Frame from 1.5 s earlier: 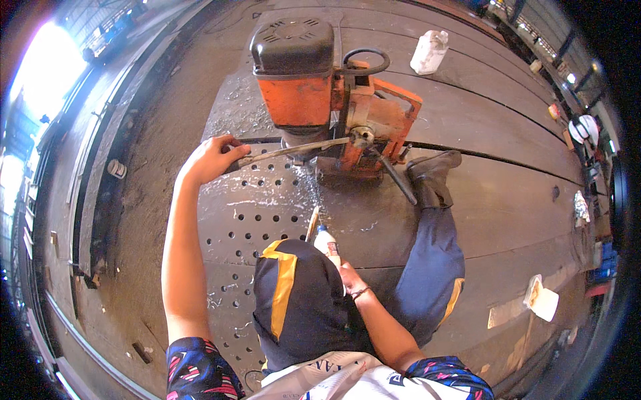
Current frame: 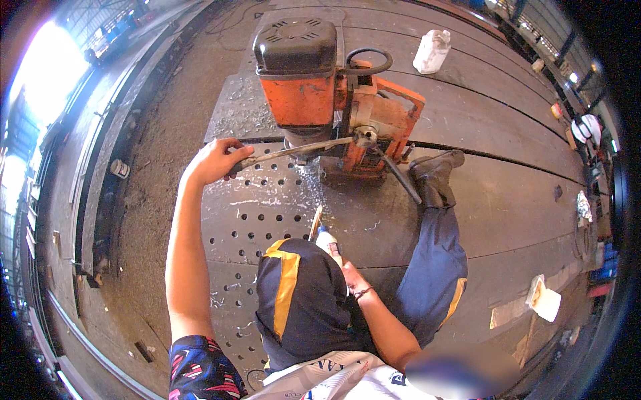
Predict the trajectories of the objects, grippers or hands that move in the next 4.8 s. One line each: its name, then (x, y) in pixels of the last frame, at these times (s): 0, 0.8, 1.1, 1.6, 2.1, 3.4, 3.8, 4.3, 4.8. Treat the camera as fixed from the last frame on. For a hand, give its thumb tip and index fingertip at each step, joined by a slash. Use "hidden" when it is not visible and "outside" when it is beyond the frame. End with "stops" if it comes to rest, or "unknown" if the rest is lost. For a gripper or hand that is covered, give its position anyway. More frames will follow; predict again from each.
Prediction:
metal drill feed lever with black grips: (299, 149) (299, 149) (299, 150) (298, 150) (299, 150) (313, 151) (298, 149) stops
left hand: (251, 149)/(241, 156) (252, 149)/(242, 156) (252, 150)/(242, 156) (253, 151)/(243, 156) (254, 150)/(243, 159) (412, 106)/(400, 114) (259, 151)/(242, 150) (257, 144)/(251, 148) (255, 145)/(248, 149)

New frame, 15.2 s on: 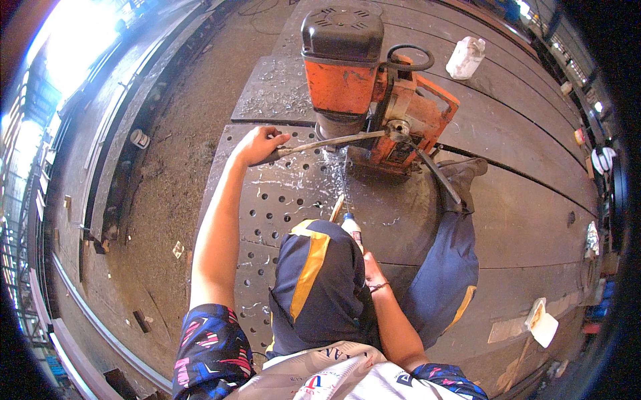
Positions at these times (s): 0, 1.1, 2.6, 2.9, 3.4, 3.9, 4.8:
small plastic bottle with blue cap: (353, 234) (353, 235) hidden hidden hidden hidden (351, 218)

